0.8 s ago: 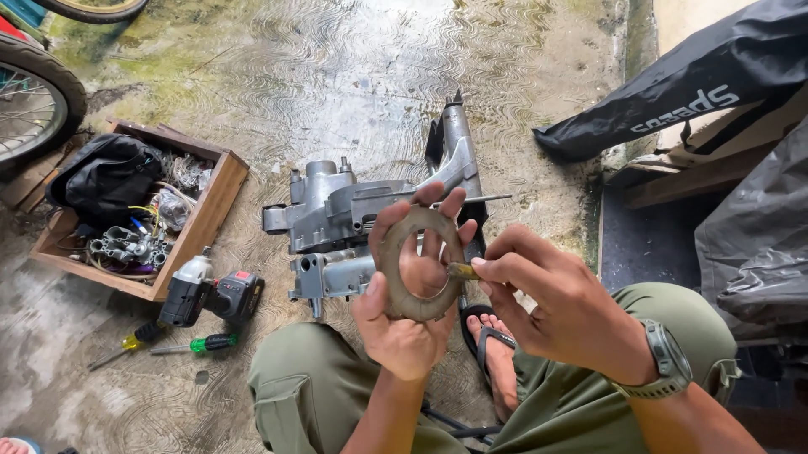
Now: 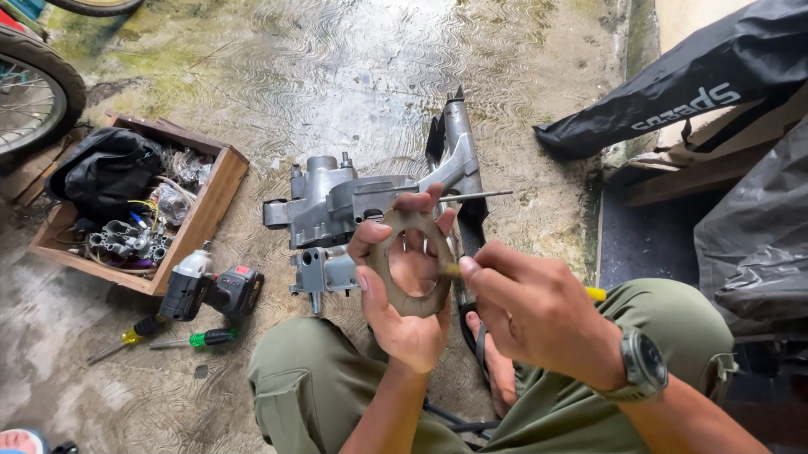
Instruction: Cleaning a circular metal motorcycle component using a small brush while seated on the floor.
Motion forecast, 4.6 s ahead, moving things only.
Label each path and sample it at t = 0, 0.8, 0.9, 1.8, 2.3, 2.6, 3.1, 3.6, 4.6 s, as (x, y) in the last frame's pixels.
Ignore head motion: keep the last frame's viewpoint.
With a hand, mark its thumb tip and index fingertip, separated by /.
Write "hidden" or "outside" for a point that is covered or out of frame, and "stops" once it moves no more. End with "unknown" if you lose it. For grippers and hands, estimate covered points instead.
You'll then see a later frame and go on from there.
small yellow-handled brush: (520, 282) (512, 298) (520, 288) (522, 267) (520, 268) (514, 274) (517, 268) (520, 262) (510, 277)
left hand: (364, 268)/(386, 234) (364, 275)/(388, 241) (361, 274)/(385, 239) (370, 270)/(399, 238) (376, 271)/(401, 241) (378, 274)/(407, 242) (374, 275)/(401, 244) stops
right hand: (482, 292)/(464, 276) (470, 309)/(456, 293) (477, 307)/(461, 292) (491, 297)/(469, 288) (490, 297)/(471, 288) (486, 305)/(465, 294) (489, 298)/(467, 289) (492, 289)/(475, 280) (482, 310)/(463, 298)

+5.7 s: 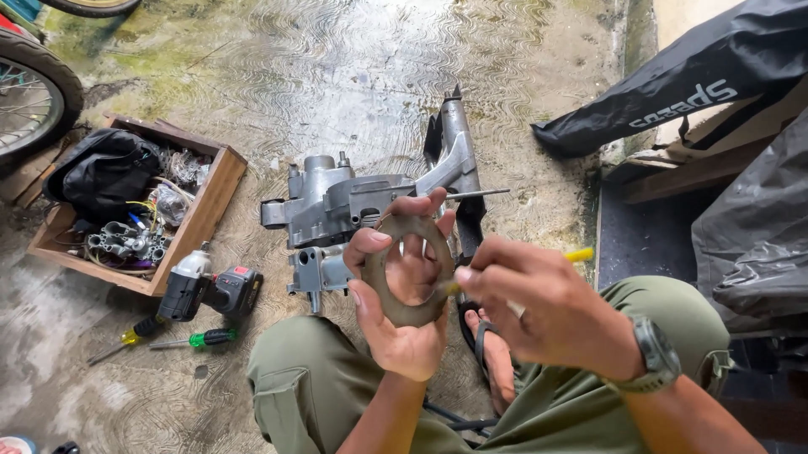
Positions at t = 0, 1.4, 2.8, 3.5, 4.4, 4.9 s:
small yellow-handled brush: (515, 272) (516, 272) (507, 287) (501, 290) stops
left hand: (357, 278)/(387, 244) (357, 279)/(383, 244) (371, 279)/(397, 245) (374, 283)/(398, 246) (367, 288)/(393, 255) (370, 293)/(398, 256)
right hand: (485, 298)/(463, 287) (480, 299)/(462, 285) (475, 317)/(455, 303) (467, 318)/(448, 311) (466, 321)/(448, 312) (460, 319)/(448, 316)

